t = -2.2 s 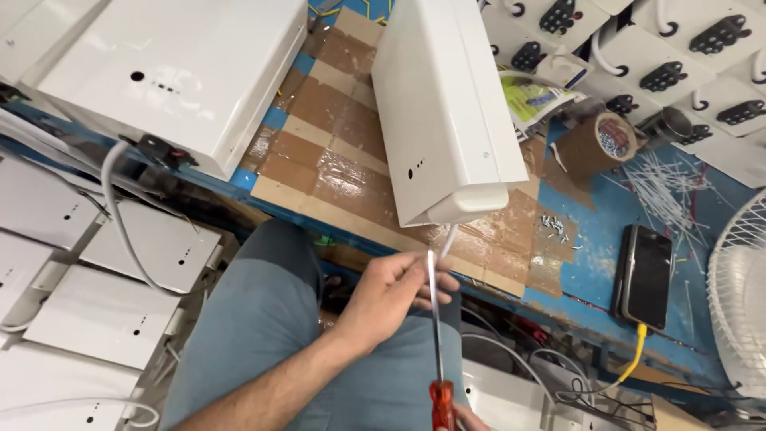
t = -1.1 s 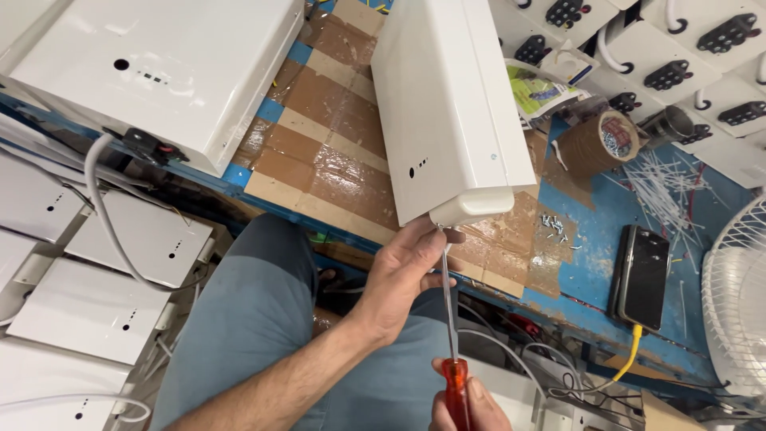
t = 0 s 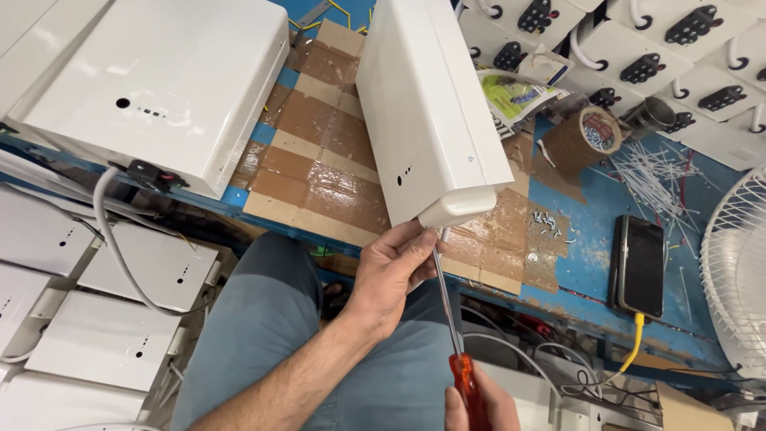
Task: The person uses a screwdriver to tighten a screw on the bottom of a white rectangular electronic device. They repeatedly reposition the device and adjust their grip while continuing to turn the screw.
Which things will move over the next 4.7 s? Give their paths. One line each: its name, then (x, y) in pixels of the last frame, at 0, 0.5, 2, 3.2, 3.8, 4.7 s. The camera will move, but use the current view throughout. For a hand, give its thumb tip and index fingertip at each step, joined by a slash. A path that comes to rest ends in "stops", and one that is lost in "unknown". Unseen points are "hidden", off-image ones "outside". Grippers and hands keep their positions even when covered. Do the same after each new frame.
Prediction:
white rectangular electronic device: (431, 113) (436, 111) (450, 131) (435, 109) stops
left hand: (430, 236)/(441, 231) (435, 235)/(442, 226) (467, 46)/(443, 6) (414, 170)/(408, 174) (439, 257)/(444, 272) (431, 249)/(444, 256)
right hand: (456, 391)/(479, 368) (482, 383)/(453, 373) (476, 385)/(455, 381) (454, 370)/(480, 354) (473, 383)/(431, 366) (442, 384)/(449, 357)

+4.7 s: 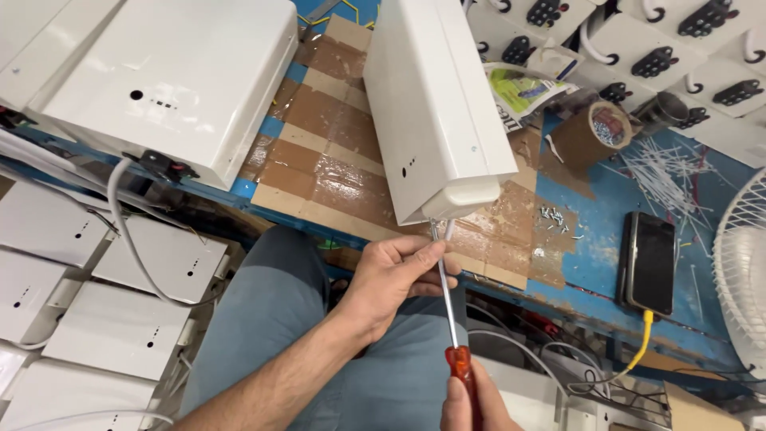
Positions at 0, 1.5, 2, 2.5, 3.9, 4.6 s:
red-handled screwdriver: (455, 338) (458, 342) (457, 339) (464, 340) (463, 323) (458, 325)
left hand: (436, 247)/(451, 253) (435, 238)/(454, 247) (428, 234)/(450, 241) (433, 230)/(456, 236) (418, 222)/(443, 227) (419, 221)/(441, 231)
right hand: (455, 383)/(462, 356) (461, 380)/(472, 354) (465, 381)/(468, 360) (466, 394)/(483, 362) (466, 368)/(489, 337) (477, 372)/(476, 343)

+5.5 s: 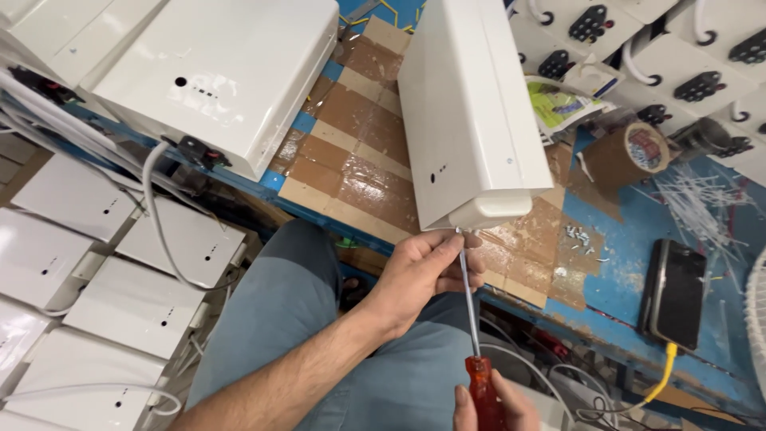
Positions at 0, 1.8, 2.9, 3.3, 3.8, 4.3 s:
left hand: (455, 236)/(478, 246) (449, 235)/(474, 246) (450, 237)/(470, 251) (457, 237)/(480, 248) (454, 234)/(477, 248) (454, 242)/(466, 219)
right hand: (464, 386)/(493, 364) (459, 387)/(486, 358) (460, 390)/(492, 344) (468, 385)/(487, 357) (489, 397)/(487, 373) (478, 405)/(494, 359)

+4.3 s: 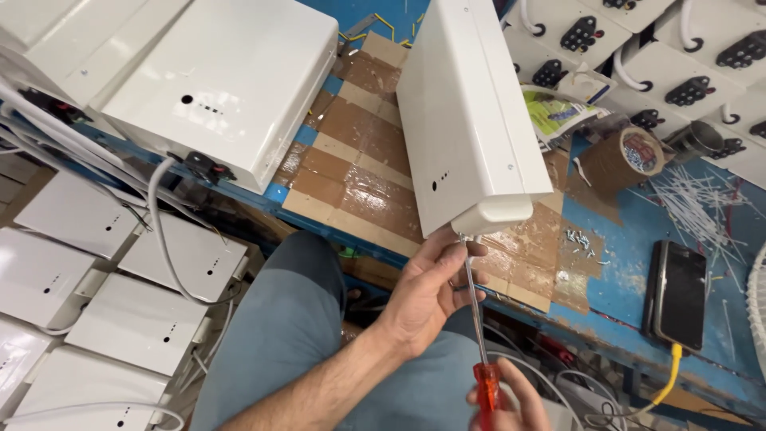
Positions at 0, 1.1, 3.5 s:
red-handled screwdriver: (482, 351) (499, 358) (488, 353)
white rectangular electronic device: (470, 116) (473, 119) (499, 123)
left hand: (459, 249)/(471, 225) (464, 252)/(474, 226) (474, 267)/(487, 247)
right hand: (493, 415)/(509, 366) (481, 410)/(505, 371) (505, 382)/(496, 381)

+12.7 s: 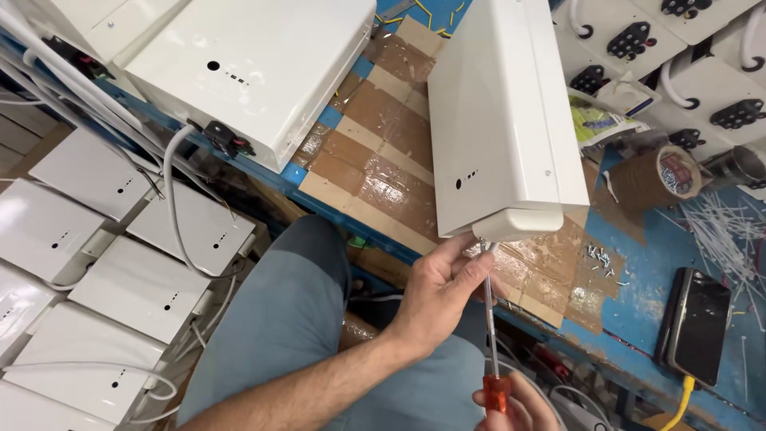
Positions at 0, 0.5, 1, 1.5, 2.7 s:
red-handled screwdriver: (494, 359) (491, 365) (498, 372) (496, 371) (500, 381)
white rectangular electronic device: (505, 117) (515, 123) (528, 125) (525, 129) (551, 137)
small silver screw: (483, 243) (490, 248) (501, 254) (496, 253) (513, 263)
left hand: (486, 258)/(497, 233) (490, 261)/(502, 235) (499, 265)/(512, 249) (504, 264)/(514, 244) (513, 277)/(523, 255)
right hand: (496, 404)/(517, 376) (492, 405)/(513, 384) (496, 425)/(509, 396) (501, 413)/(498, 386) outside/(527, 404)

